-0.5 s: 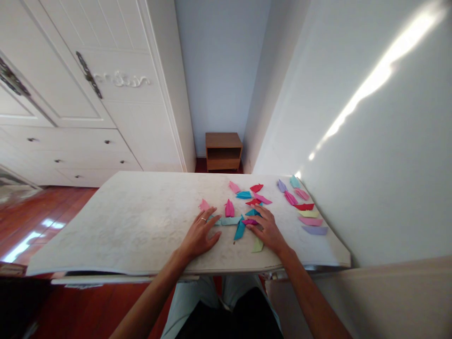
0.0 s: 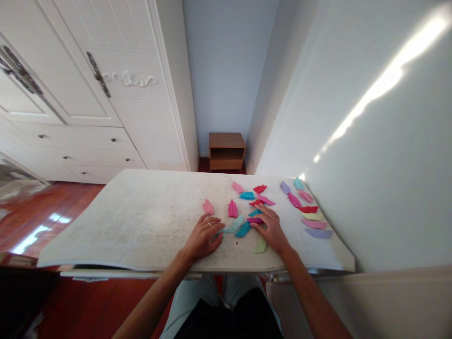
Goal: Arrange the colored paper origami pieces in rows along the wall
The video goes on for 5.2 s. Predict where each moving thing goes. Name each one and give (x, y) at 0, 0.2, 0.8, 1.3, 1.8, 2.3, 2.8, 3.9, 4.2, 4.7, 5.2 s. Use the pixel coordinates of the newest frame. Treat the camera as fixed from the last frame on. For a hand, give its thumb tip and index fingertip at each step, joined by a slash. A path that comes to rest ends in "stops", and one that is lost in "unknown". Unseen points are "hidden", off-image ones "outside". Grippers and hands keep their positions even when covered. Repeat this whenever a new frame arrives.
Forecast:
mint origami piece: (234, 226) (236, 224) (231, 223) (213, 219) (196, 217) (200, 214) (214, 231) (215, 227) (215, 227) (214, 225) (210, 222)
light pink origami piece: (208, 206) (208, 206) (208, 206) (208, 206) (208, 204) (209, 203) hidden hidden (216, 198) stops
magenta origami piece: (232, 209) (232, 209) (232, 209) (232, 209) (232, 209) (231, 211) (227, 214) (227, 222) stops
magenta origami piece: (254, 220) (255, 221) (255, 221) (254, 221) (250, 220) (243, 213) (233, 207) (226, 205) (223, 205) (222, 211) (222, 211)
left hand: (221, 235)/(226, 228) (225, 244)/(233, 235) (233, 249)/(243, 238) (222, 237)/(220, 226) (228, 221)/(223, 204) (232, 226)/(233, 214) (220, 212)/(221, 202) (221, 210)/(219, 203) (221, 208)/(218, 200) (219, 209)/(220, 203) (206, 198)/(211, 197)
right hand: (251, 224)/(253, 219) (251, 224)/(252, 218) (250, 223)/(251, 217) (250, 224)/(251, 217) (257, 219)/(254, 213) (245, 218)/(244, 211) (234, 200)/(233, 200) (234, 208)/(226, 205) (232, 217)/(219, 212) (262, 200)/(258, 191) (247, 198)/(247, 189)

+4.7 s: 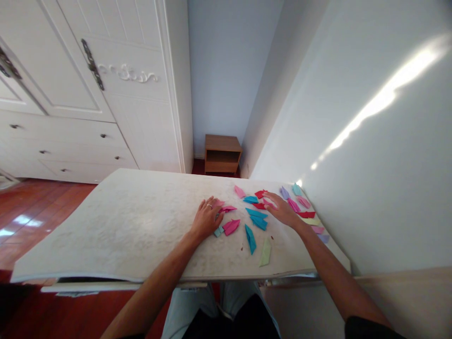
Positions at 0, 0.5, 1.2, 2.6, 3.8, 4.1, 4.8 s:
light pink origami piece: (220, 202) (217, 203) (212, 203) (199, 214) stops
teal origami piece: (250, 200) (247, 200) (238, 211) (243, 218) stops
mint origami piece: (297, 189) (297, 189) (297, 189) hidden hidden (286, 213) (276, 213)
light pink origami piece: (303, 202) (303, 202) (303, 202) hidden hidden (291, 206) (285, 200)
magenta origami piece: (293, 205) (293, 205) (293, 205) hidden hidden hidden (288, 226)
red origami piece: (307, 215) (307, 215) (307, 215) (307, 215) (299, 212) (297, 211) (278, 205)
yellow origami piece: (312, 221) (312, 221) (312, 221) (312, 221) (300, 218) (297, 217) hidden
lavender origami piece: (324, 238) (324, 238) (324, 238) (324, 238) (305, 246) (300, 248) (300, 248)
left hand: (223, 213)/(223, 207) (211, 203)/(215, 201) (210, 204)/(211, 210) (219, 237)/(210, 213) (219, 234)/(210, 213) (218, 231)/(209, 213) (217, 230)/(209, 214)
right hand: (265, 205)/(261, 196) (248, 202)/(249, 194) (232, 214)/(230, 199) (278, 197)/(279, 190) unknown

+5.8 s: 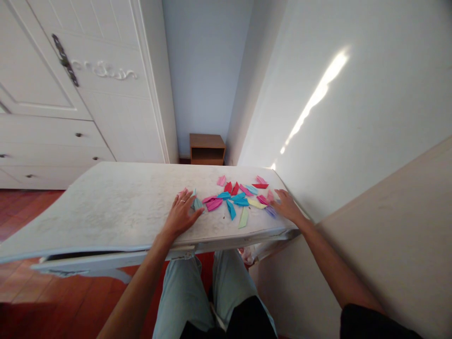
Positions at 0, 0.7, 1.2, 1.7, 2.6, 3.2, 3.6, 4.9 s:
pale green origami piece: (244, 218) (244, 218) (244, 218) (244, 218) (244, 218) (244, 218) (224, 230) (149, 194)
teal origami piece: (231, 209) (231, 209) (242, 209) (238, 209) (188, 214) (149, 215) (149, 215) (145, 222)
mint origami piece: (198, 203) (205, 198) (221, 201) hidden hidden hidden hidden (111, 217)
light pink origami piece: (182, 193) (182, 193) (214, 194) (208, 188) (147, 201) (93, 212) (88, 211) (88, 211)
magenta origami piece: (213, 204) (220, 206) hidden hidden (175, 215) (138, 216) (133, 215) (151, 218)
teal origami piece: (223, 195) (223, 195) (235, 191) (235, 189) (182, 192) (146, 191) stops
teal origami piece: (239, 197) (239, 197) (242, 193) (240, 193) (186, 199) (123, 203) stops
teal origami piece: (241, 202) (241, 202) (244, 200) (242, 198) (190, 204) (151, 203) stops
light pink origami piece: (221, 181) (221, 181) (221, 181) (220, 181) (165, 187) hidden hidden hidden
red origami piece: (234, 188) (234, 188) (234, 188) (236, 180) (186, 182) (158, 181) stops
red origami piece: (228, 187) (228, 187) (228, 187) (228, 179) (172, 183) hidden hidden (129, 195)
mint origami piece: (251, 189) (250, 189) (249, 187) (248, 185) (192, 190) (170, 186) stops
magenta origami piece: (263, 200) (258, 198) hidden hidden hidden (183, 192) stops
yellow origami piece: (256, 202) (256, 202) (254, 203) (252, 204) (201, 211) (176, 200) stops
lavender origami piece: (270, 211) (270, 211) (271, 215) (266, 210) (217, 214) (192, 202) stops
left hand: (202, 210)/(196, 197) (225, 216)/(217, 199) (254, 216)/(238, 194) (243, 201)/(231, 181) (188, 196)/(179, 183) (135, 193)/(134, 196) (134, 199)/(133, 192) (151, 221)/(152, 207)
right hand: (270, 201)/(273, 191) (253, 186)/(257, 178) (249, 201)/(250, 187) (244, 190)/(250, 177) (188, 194)/(191, 184) (188, 202)/(185, 188) (225, 235)/(218, 223) (154, 191)/(156, 189)

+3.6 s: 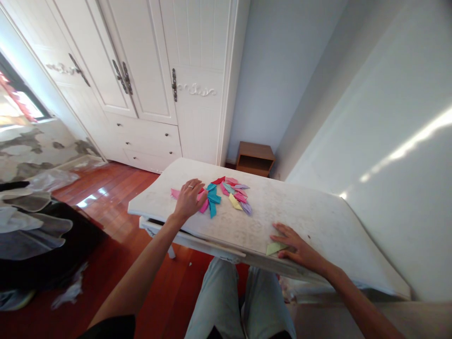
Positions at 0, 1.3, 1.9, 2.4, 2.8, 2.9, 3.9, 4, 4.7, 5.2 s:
pale green origami piece: (275, 248) (213, 191) (215, 196) stops
teal origami piece: (212, 209) (218, 215) (215, 212) (222, 212) stops
mint origami piece: hidden (186, 201) (186, 201) (186, 201) (182, 201) (178, 202) (175, 205) stops
magenta origami piece: (203, 205) (213, 212) (207, 208) (203, 205) (197, 201) stops
teal origami piece: (213, 195) (213, 195) (214, 202) (237, 194) (259, 203) stops
teal origami piece: (215, 200) (215, 200) (215, 200) (215, 200) (215, 200) (215, 200) (215, 206) (214, 206) (196, 176) (191, 180)
lavender origami piece: (246, 208) (246, 208) (246, 208) (246, 208) (246, 208) (246, 208) (243, 209) (243, 209) (242, 211) (237, 213)
left hand: (207, 193)/(206, 186) (214, 215)/(217, 203) (210, 208)/(211, 203) (209, 206)/(206, 197) (204, 204)/(201, 194) (204, 205)/(203, 194) (216, 212)/(214, 205) (215, 214)/(213, 207) (191, 178)/(193, 174) (196, 190)/(194, 187)
right hand: (279, 254)/(271, 238) (219, 189)/(220, 187) (217, 206)/(212, 198) (240, 193)/(239, 181) (260, 192)/(259, 188) (258, 195)/(256, 191) (244, 219)/(242, 204) (245, 217)/(242, 205) (245, 217)/(241, 213) (245, 222)/(237, 216)

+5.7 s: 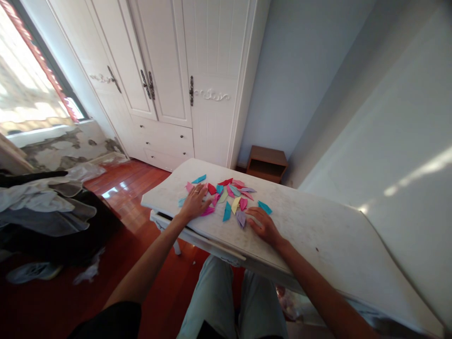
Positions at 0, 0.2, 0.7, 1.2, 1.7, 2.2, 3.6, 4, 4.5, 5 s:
mint origami piece: (182, 202) (182, 202) (182, 202) (182, 202) (182, 202) hidden (182, 201) (173, 192) hidden hidden
teal origami piece: (220, 189) (220, 189) (215, 182) (218, 175) (208, 176) stops
left hand: (212, 199)/(210, 188) (209, 199)/(209, 195) (209, 199)/(207, 197) (207, 197)/(206, 196) (204, 196)/(205, 198) (205, 197)/(206, 199) (183, 205)/(182, 195) (174, 198)/(173, 184) (191, 188)/(187, 184) (188, 179)/(186, 174)
right hand: (249, 221)/(243, 214) (231, 207)/(225, 202) (218, 187)/(217, 188) (222, 172)/(221, 172) (219, 178)/(216, 177) (245, 193)/(240, 184) (281, 205)/(278, 200) (279, 207)/(275, 201) stops

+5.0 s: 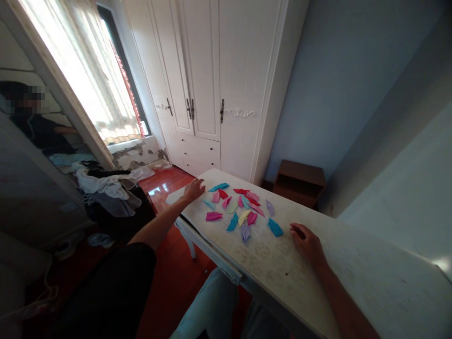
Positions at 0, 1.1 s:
left hand: (204, 186)/(204, 181) (200, 203)/(192, 195)

